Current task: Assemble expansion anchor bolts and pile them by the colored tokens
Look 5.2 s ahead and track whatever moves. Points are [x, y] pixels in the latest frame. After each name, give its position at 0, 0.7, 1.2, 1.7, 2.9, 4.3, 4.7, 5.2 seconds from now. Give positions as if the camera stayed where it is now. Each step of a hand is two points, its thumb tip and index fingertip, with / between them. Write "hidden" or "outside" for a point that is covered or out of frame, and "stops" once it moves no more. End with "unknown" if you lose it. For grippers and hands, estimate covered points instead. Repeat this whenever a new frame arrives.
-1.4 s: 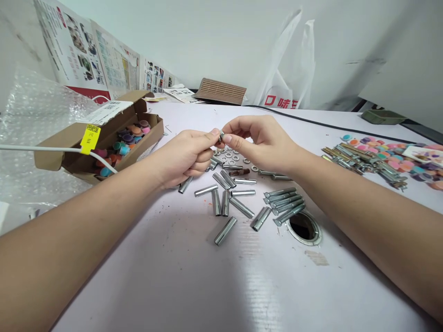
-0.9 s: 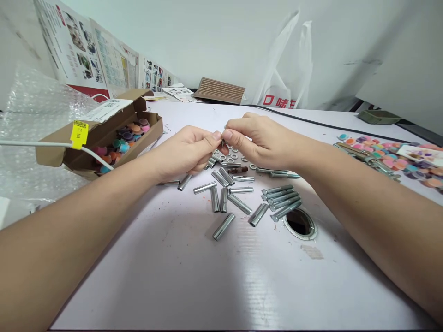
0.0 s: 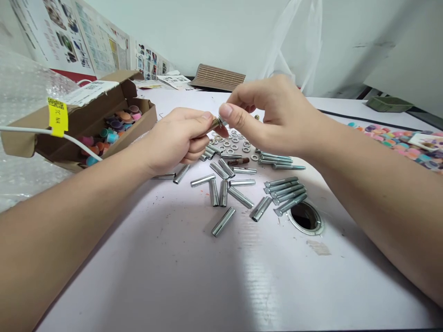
brass-colored anchor bolt with nut: [215, 124] [219, 129] [215, 122] [213, 130] [353, 141] hidden hidden hidden
left hand: [216, 119]/[217, 137] [218, 123]/[204, 137] [217, 118]/[218, 130] [218, 121]/[225, 127] stops
right hand: [214, 120]/[226, 123] [212, 123]/[227, 130] [211, 129]/[226, 129] [215, 132]/[229, 136] [341, 145]/[356, 143] [264, 161]/[260, 158] [267, 156]/[266, 159] [265, 152]/[266, 156]

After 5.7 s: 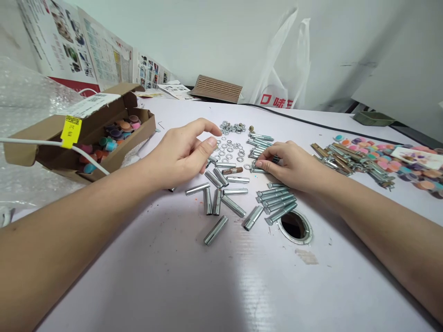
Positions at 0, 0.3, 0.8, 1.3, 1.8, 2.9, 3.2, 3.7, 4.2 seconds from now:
silver threaded bolt: [260, 170] [259, 169] [255, 147] [196, 113] [202, 123] [206, 128] [207, 129] [208, 129] [210, 131]
rusty brown sleeve: [233, 171] [233, 171] [233, 171] [233, 171] [233, 171] [233, 171] [233, 171] [236, 169] [233, 149]
silver sleeve: [226, 164] [226, 164] [226, 164] [226, 164] [222, 163] [233, 137] [229, 159] stops
left hand: [216, 142]/[220, 138] [218, 143]/[222, 137] [215, 123]/[220, 138] [214, 131]/[216, 136] [206, 143]/[210, 136] [213, 146]/[211, 143] stops
right hand: [256, 162]/[258, 166] [256, 162]/[260, 166] [233, 154]/[238, 158] [208, 121]/[212, 133] [227, 170]/[228, 167] [232, 145]/[227, 146] [235, 166]/[232, 162] [238, 174]/[235, 168] [238, 159]/[236, 156]

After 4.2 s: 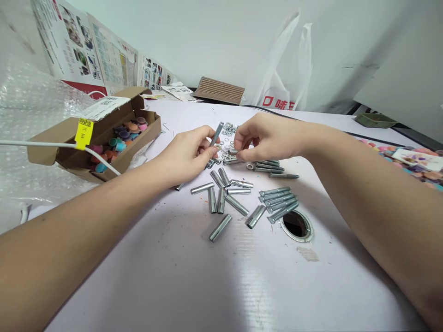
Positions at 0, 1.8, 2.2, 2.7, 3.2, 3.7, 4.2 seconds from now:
silver threaded bolt: [217, 135] [227, 141] [227, 143] [226, 133] [223, 123] [208, 116] [200, 114]
rusty brown sleeve: [237, 151] [238, 132] [241, 131] [229, 126] [218, 123] [209, 119] [201, 119]
left hand: [219, 149]/[218, 146] [225, 152]/[223, 158] [224, 150]/[222, 160] [228, 154]/[222, 155] [229, 145]/[230, 140] [224, 133]/[220, 136] [213, 131]/[211, 129]
right hand: [242, 160]/[240, 158] [247, 129]/[244, 127] [246, 137]/[236, 136] [216, 144]/[219, 140] [213, 136]/[218, 132] [240, 138]/[239, 139] [238, 140]/[237, 143]

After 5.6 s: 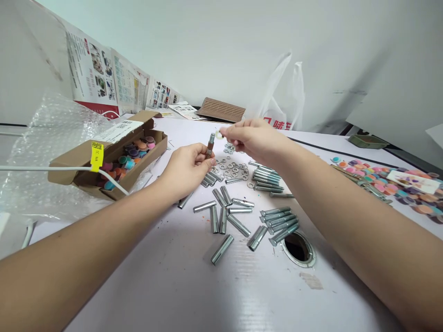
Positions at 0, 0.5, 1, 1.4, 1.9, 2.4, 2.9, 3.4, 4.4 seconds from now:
silver threaded bolt: [210, 146] [214, 149] [214, 147] [215, 149] [216, 150] [216, 150] [217, 146] [218, 150] [218, 152]
flat washer: [219, 135] [217, 139] [215, 142] [215, 144] [217, 147] [217, 146] [218, 143] [220, 147] [220, 148]
small lock washer: hidden hidden hidden hidden [222, 136] [218, 144] [218, 141] [220, 145] [220, 146]
right hand: [217, 135]/[229, 145] [217, 132]/[222, 146] [233, 165]/[234, 167] [236, 167]/[238, 170] [222, 131]/[231, 144] [220, 134]/[229, 149] [229, 158]/[232, 158] [229, 157]/[231, 158] [232, 154]/[233, 152]

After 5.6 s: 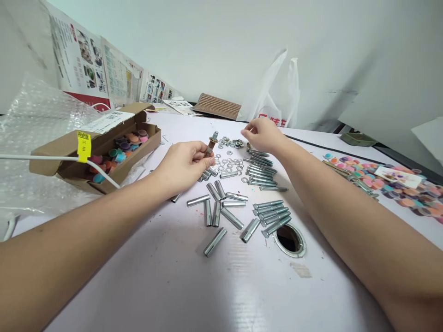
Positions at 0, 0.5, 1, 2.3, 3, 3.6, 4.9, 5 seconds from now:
brass-colored hex nut: hidden [249, 145] [216, 126] [223, 138] [221, 137] [217, 134] hidden hidden
left hand: [217, 162]/[212, 162] [216, 163]/[212, 161] [215, 162]/[216, 163] [205, 154]/[207, 161] [203, 152]/[207, 159] [204, 150]/[206, 160] [223, 165]/[221, 156] [222, 163]/[219, 155]
right hand: [241, 136]/[242, 139] [248, 146]/[249, 145] [215, 134]/[217, 126] [220, 130]/[231, 151] [219, 125]/[228, 148] [220, 129]/[235, 153] unknown

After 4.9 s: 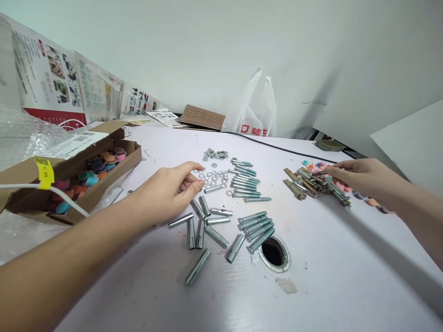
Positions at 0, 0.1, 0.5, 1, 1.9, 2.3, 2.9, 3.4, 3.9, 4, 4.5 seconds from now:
silver threaded bolt: [246, 195] [246, 195] [246, 195] [246, 195] [246, 195] [246, 195] [241, 190] [224, 192] [185, 162] [181, 159] [186, 163]
left hand: [205, 182]/[204, 171] [204, 180]/[202, 170] [200, 175]/[199, 171] [193, 168]/[191, 166] [193, 173]/[195, 158] [196, 175]/[199, 162] [197, 177]/[199, 164] [210, 191]/[225, 181] [196, 174]/[201, 172] [192, 172]/[197, 169] [190, 173]/[196, 173]

